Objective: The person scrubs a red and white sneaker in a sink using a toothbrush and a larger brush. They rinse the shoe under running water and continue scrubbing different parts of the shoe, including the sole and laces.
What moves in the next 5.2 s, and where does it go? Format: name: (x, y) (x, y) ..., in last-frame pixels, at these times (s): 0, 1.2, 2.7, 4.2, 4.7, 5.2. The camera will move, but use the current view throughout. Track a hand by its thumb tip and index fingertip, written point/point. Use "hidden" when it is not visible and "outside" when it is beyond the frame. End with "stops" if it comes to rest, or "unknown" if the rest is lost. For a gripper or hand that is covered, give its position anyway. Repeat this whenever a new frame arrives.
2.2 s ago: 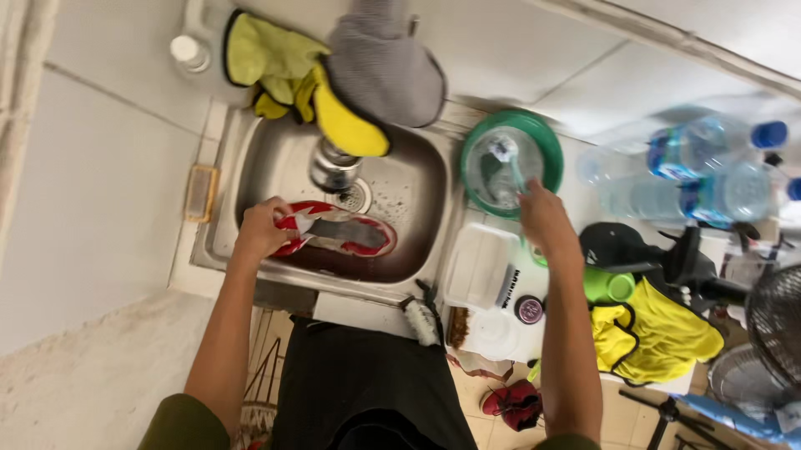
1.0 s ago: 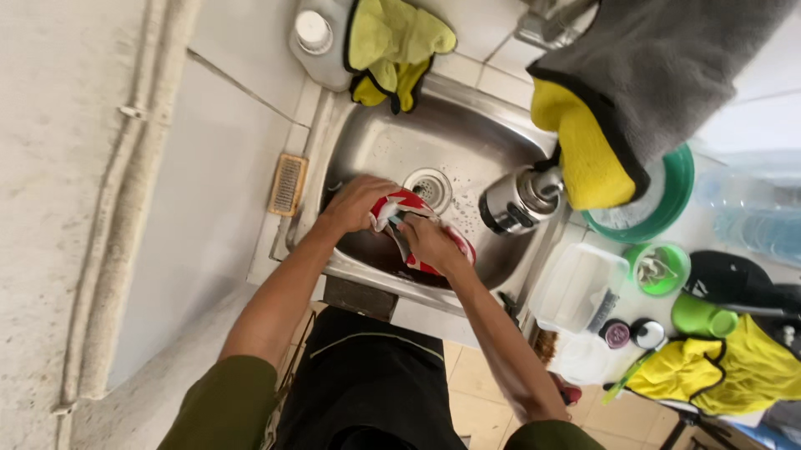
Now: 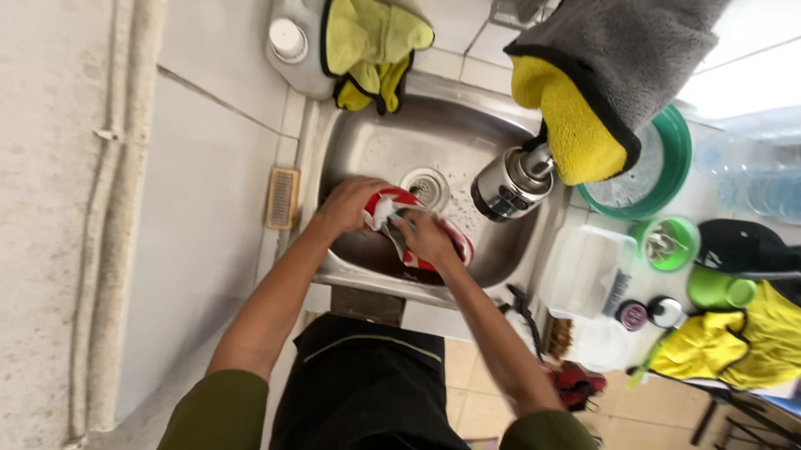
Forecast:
red and white sneaker: (411, 229) (434, 226) (397, 217) (397, 227) stops
teal-handled scrub brush: (399, 221) (604, 185) (375, 234) (399, 246) (384, 239) (371, 222)
left hand: (387, 232)/(399, 189) (444, 216)/(418, 194) (360, 186)/(376, 188) (316, 225)/(348, 202) (320, 221)/(350, 199) (314, 217)/(351, 203)
right hand: (386, 221)/(396, 230) (597, 210)/(598, 193) (380, 258)/(373, 236) (406, 255)/(399, 238) (383, 265)/(384, 261) (377, 258)/(370, 229)

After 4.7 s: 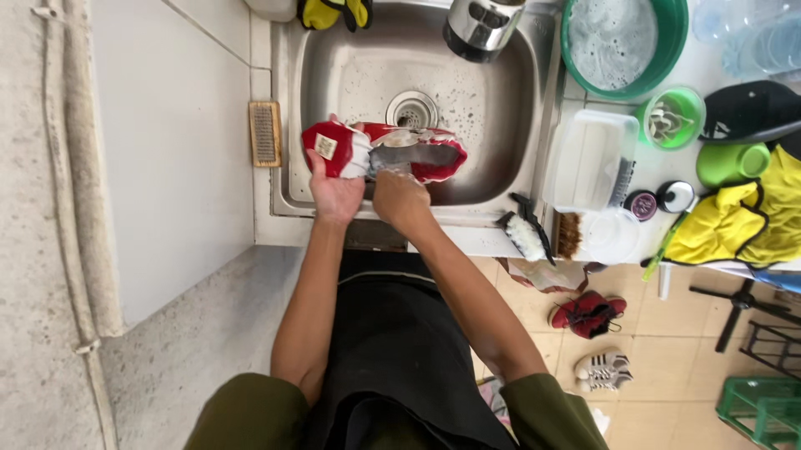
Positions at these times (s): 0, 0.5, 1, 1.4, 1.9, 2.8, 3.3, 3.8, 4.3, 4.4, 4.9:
teal-handled scrub brush: (376, 167) (357, 142) (361, 165) (382, 171) (610, 57) (347, 147) (346, 163) (342, 138) (330, 150) (322, 119) (320, 153)
left hand: (305, 150)/(332, 125) (298, 148)/(334, 130) (300, 149)/(335, 132) (301, 154)/(342, 124) (362, 121)/(359, 102) (299, 139)/(332, 123) (284, 137)/(317, 119) (287, 134)/(322, 122) (279, 114)/(310, 86) (288, 120)/(316, 97) (274, 132)/(301, 105)
right hand: (379, 193)/(380, 192) (369, 177)/(358, 151) (372, 198)/(364, 173) (404, 179)/(393, 175) (597, 93)/(611, 69) (359, 179)/(350, 167) (364, 194)/(352, 172) (359, 171)/(348, 144) (350, 183)/(335, 161) (336, 159)/(324, 127) (340, 185)/(327, 168)

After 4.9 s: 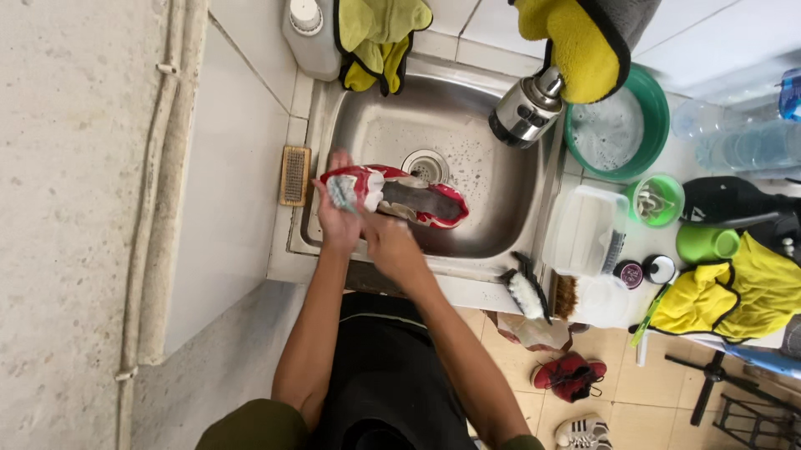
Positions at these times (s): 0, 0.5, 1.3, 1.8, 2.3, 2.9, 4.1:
red and white sneaker: (397, 196) (402, 195) (405, 193) (407, 199) (405, 200) (410, 204) (411, 205)
teal-handled scrub brush: (349, 201) (357, 186) (410, 185) (409, 179) (421, 176) (425, 197) (537, 149)
left hand: (307, 177)/(335, 155) (317, 155)/(351, 130) (435, 196)/(430, 176) (421, 188)/(408, 181) (414, 188)/(404, 203) (422, 198)/(411, 213) (397, 184)/(399, 166)
right hand: (364, 232)/(352, 215) (364, 222)/(352, 198) (420, 214)/(412, 192) (413, 221)/(408, 192) (422, 202)/(415, 182) (434, 229)/(429, 204) (536, 180)/(534, 157)

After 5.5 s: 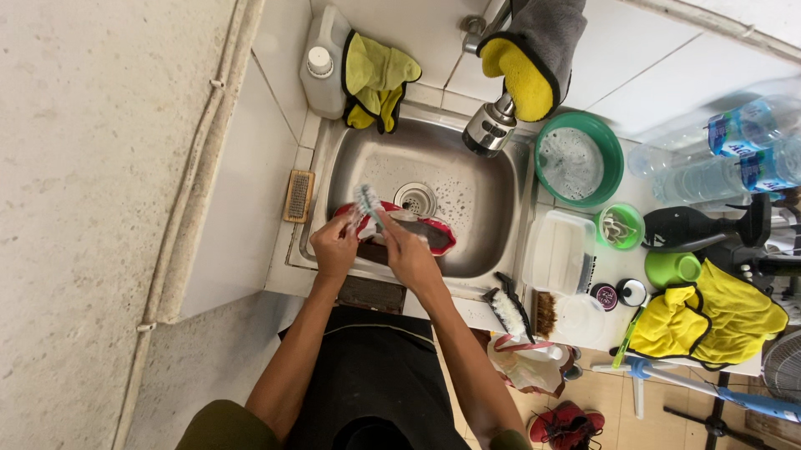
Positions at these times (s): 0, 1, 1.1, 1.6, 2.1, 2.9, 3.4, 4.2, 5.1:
teal-handled scrub brush: (373, 212) (367, 225) (354, 229) (370, 243) (351, 251) (369, 251) (368, 243) (378, 252) (352, 237)
left hand: (353, 222)/(358, 223) (344, 224)/(350, 233) (334, 231)/(340, 234) (338, 249)/(340, 244) (331, 241)/(344, 247) (327, 222)/(327, 220) (356, 233)/(364, 232) (339, 218)/(353, 229) (330, 216)/(328, 229)
right hand: (380, 245)/(372, 220) (369, 245)/(362, 228) (367, 260)/(359, 256) (377, 261)/(368, 246) (363, 274)/(353, 255) (387, 276)/(374, 257) (375, 268)/(369, 245) (391, 283)/(383, 260) (362, 258)/(356, 241)

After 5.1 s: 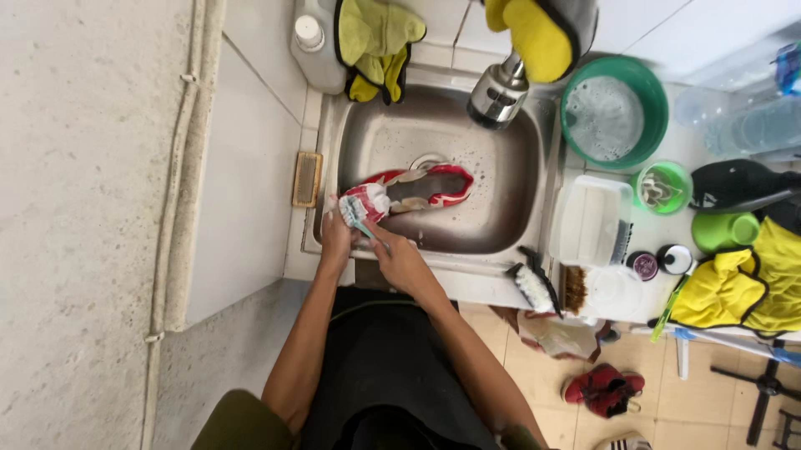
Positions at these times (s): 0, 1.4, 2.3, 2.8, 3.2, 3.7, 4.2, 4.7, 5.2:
teal-handled scrub brush: (360, 222) (472, 157) (477, 199) stops
left hand: (338, 201)/(339, 212) (433, 190)/(421, 201) (446, 201)/(433, 200) (411, 160)/(420, 193) (426, 153)/(423, 184) (415, 207)/(413, 170) (433, 177)/(431, 179) (478, 201)/(475, 174) (499, 196)/(485, 181)
right hand: (372, 245)/(365, 227) (477, 183)/(475, 165) (469, 80)/(469, 51) (430, 172)/(400, 176) (420, 147)/(406, 159) (437, 156)/(418, 157) (421, 143)/(412, 156) (445, 140)/(445, 170) (450, 144)/(450, 168)

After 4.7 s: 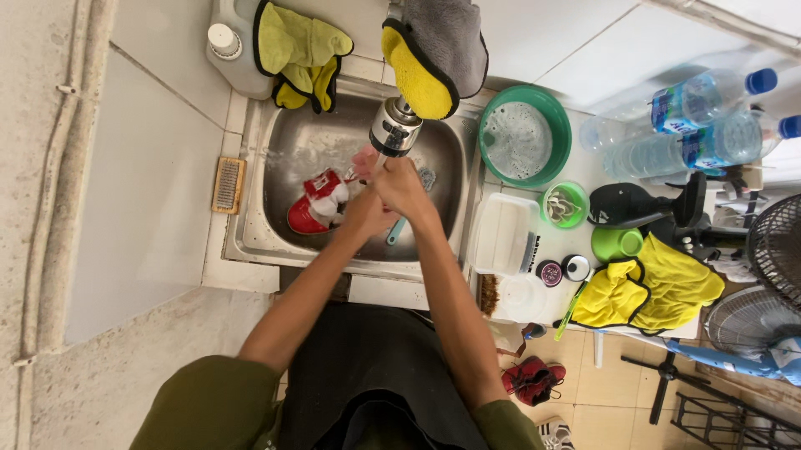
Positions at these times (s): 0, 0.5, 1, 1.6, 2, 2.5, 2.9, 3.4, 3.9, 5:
red and white sneaker: (338, 204) (351, 203) (347, 222) (360, 216) (354, 205) (332, 186) (338, 178) (343, 187) (347, 195) (337, 181)
left hand: (404, 212)/(403, 186) (426, 207)/(414, 191) (333, 255)/(334, 228) (439, 260)/(399, 250) (393, 191)/(365, 200) (348, 239)/(331, 236) (366, 217)/(356, 218) (345, 205)/(325, 181) (332, 184)/(337, 208) (358, 192)/(341, 165)
right hand: (363, 157)/(365, 184) (366, 161)/(369, 184) (358, 159)/(340, 179) (366, 172)/(361, 194) (364, 167)/(371, 193) (359, 176)/(332, 171) (360, 162)/(339, 156) (352, 164)/(339, 159) (355, 186)/(363, 188) (359, 153)/(368, 169)

